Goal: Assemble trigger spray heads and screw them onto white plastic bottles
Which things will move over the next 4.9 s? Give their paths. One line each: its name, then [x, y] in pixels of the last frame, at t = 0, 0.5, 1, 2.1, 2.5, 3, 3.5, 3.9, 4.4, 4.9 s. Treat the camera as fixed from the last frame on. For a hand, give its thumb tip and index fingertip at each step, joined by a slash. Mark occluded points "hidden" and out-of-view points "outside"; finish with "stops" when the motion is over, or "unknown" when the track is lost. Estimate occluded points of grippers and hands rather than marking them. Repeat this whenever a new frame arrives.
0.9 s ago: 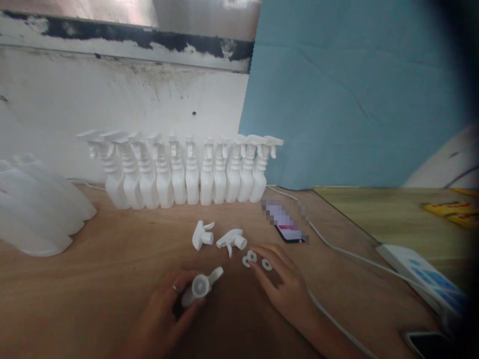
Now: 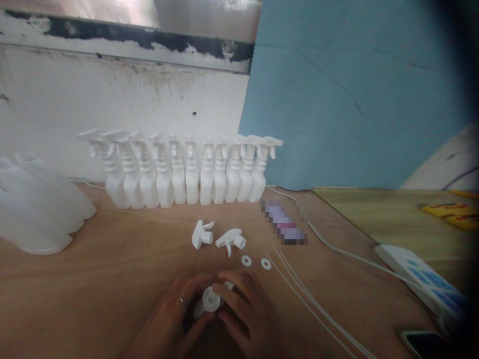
thin translucent dip tube: [320, 308] [320, 308] [320, 308] [360, 284] [227, 303] [224, 302] [260, 203] [253, 230] [235, 236] [271, 269]
left hand: [205, 313]/[210, 283] [204, 316]/[215, 306] [206, 317]/[218, 308] [204, 305]/[212, 281] [204, 305]/[210, 295] stops
right hand: [227, 309]/[212, 287] [223, 308]/[211, 300] [226, 317]/[215, 311] [307, 238]/[301, 232] [237, 269]/[233, 271] [237, 260]/[218, 256] [237, 238]/[231, 244] [215, 270]/[219, 277] [207, 290]/[212, 296] [210, 289]/[215, 297]

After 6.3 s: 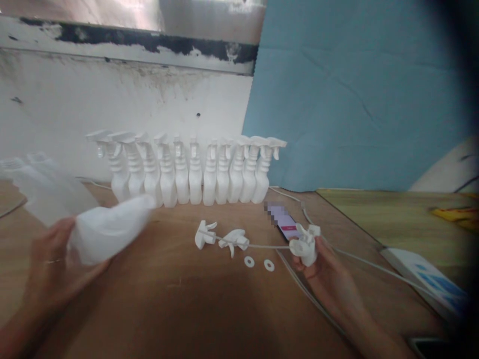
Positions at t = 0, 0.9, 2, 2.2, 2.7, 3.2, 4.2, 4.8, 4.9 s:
white trigger spray head: [305, 245] [299, 252] [265, 278] [266, 278] [267, 279] [269, 281] [268, 282] [268, 281] [266, 278]
thin translucent dip tube: [254, 246] [247, 257] hidden hidden hidden hidden hidden hidden hidden
white plastic bottle: hidden [158, 262] [190, 293] stops
right hand: [313, 236]/[305, 232] [303, 244]/[298, 241] [256, 286]/[254, 266] [254, 281]/[250, 266] [257, 280]/[253, 264] [256, 281]/[256, 268] [255, 290]/[256, 260] [255, 288]/[255, 258] [252, 286]/[252, 265]

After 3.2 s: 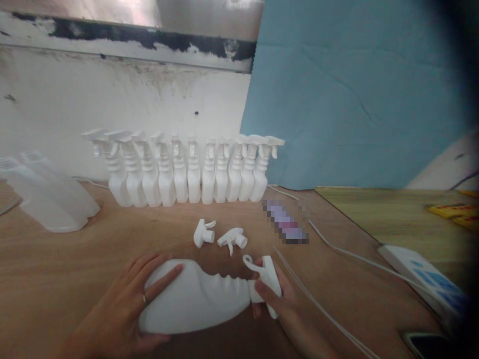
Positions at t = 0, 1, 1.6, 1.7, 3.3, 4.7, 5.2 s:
white trigger spray head: [267, 279] [266, 280] [266, 279] [265, 276] hidden [50, 147] [67, 140]
white plastic bottle: [189, 297] [189, 297] [189, 295] [189, 294] [194, 305] [89, 197] [98, 189]
left hand: [164, 319]/[177, 268] [163, 318]/[177, 269] [165, 317]/[178, 268] [166, 316]/[179, 268] [157, 313]/[175, 262] [99, 214]/[89, 223] [110, 205]/[101, 216]
right hand: [254, 279]/[255, 266] [254, 288]/[255, 258] [253, 286]/[254, 256] [251, 285]/[250, 264] unknown

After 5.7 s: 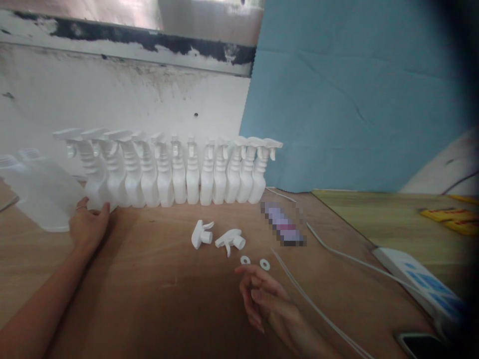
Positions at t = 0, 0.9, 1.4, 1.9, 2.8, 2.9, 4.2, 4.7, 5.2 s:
white trigger spray head: [201, 234] [202, 234] [212, 291] [208, 297] [213, 298] [213, 298] [211, 283] stops
small white ring gasket: [245, 260] [242, 280] [242, 289] [212, 295] hidden hidden hidden hidden hidden
thin translucent dip tube: [317, 307] [317, 307] [317, 307] [317, 307] [317, 307] [317, 307] [317, 307] [327, 304] [347, 284]
left hand: [113, 203]/[102, 209] [206, 272]/[212, 241] [207, 308]/[214, 282] [212, 310]/[219, 281] [205, 311]/[219, 303] [206, 313]/[218, 303] [197, 295]/[207, 274] [197, 295]/[207, 271] [199, 295]/[211, 274]
right hand: [252, 292]/[240, 273] [247, 291]/[233, 286] [244, 294]/[242, 291] [219, 305]/[211, 301] [216, 310]/[207, 299] [217, 309]/[211, 305] [273, 254]/[275, 251] [283, 239]/[275, 230] [275, 235]/[265, 231]

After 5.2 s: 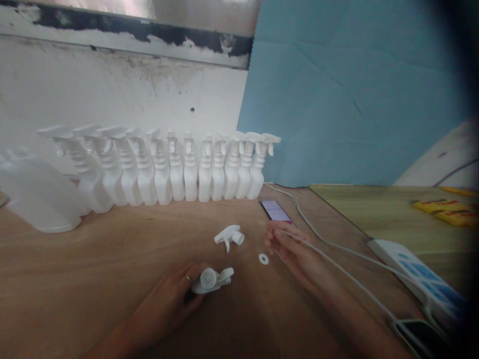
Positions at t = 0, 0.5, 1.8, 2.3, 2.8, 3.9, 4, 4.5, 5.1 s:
white trigger spray head: [212, 279] [208, 281] [230, 275] [256, 268] [281, 247] [261, 267] [259, 274] stops
thin translucent dip tube: [348, 276] [245, 217] [163, 230] [182, 251] [219, 261] hidden hidden hidden hidden
white plastic bottle: [41, 200] [41, 200] [41, 200] [82, 215] [111, 225] [184, 283] [183, 285] [183, 286] [185, 290]
left hand: [200, 291]/[211, 270] [201, 293]/[214, 270] [152, 255]/[150, 238] unknown
right hand: [273, 229]/[264, 226] [206, 265]/[214, 272] [229, 285]/[238, 277] [261, 275]/[262, 268] [289, 241]/[285, 239] [264, 259]/[259, 252] [261, 266]/[252, 258] [250, 277]/[247, 262] [248, 274]/[247, 262]

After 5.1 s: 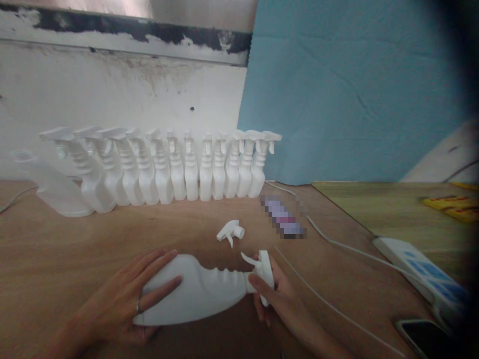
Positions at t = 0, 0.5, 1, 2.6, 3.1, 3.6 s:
white trigger spray head: [263, 273] [263, 274] [271, 265] [271, 270] stops
white plastic bottle: [186, 289] [186, 290] [196, 291] [189, 316] [189, 319] [185, 323]
white plastic bottle: [59, 192] [59, 192] [59, 192] [59, 192] [128, 212] [161, 221]
left hand: [151, 306]/[180, 279] [152, 309]/[181, 279] [160, 314]/[185, 272] unknown
right hand: [249, 273]/[249, 261] [250, 279]/[251, 260] [261, 271]/[254, 253] [259, 275]/[246, 258] stops

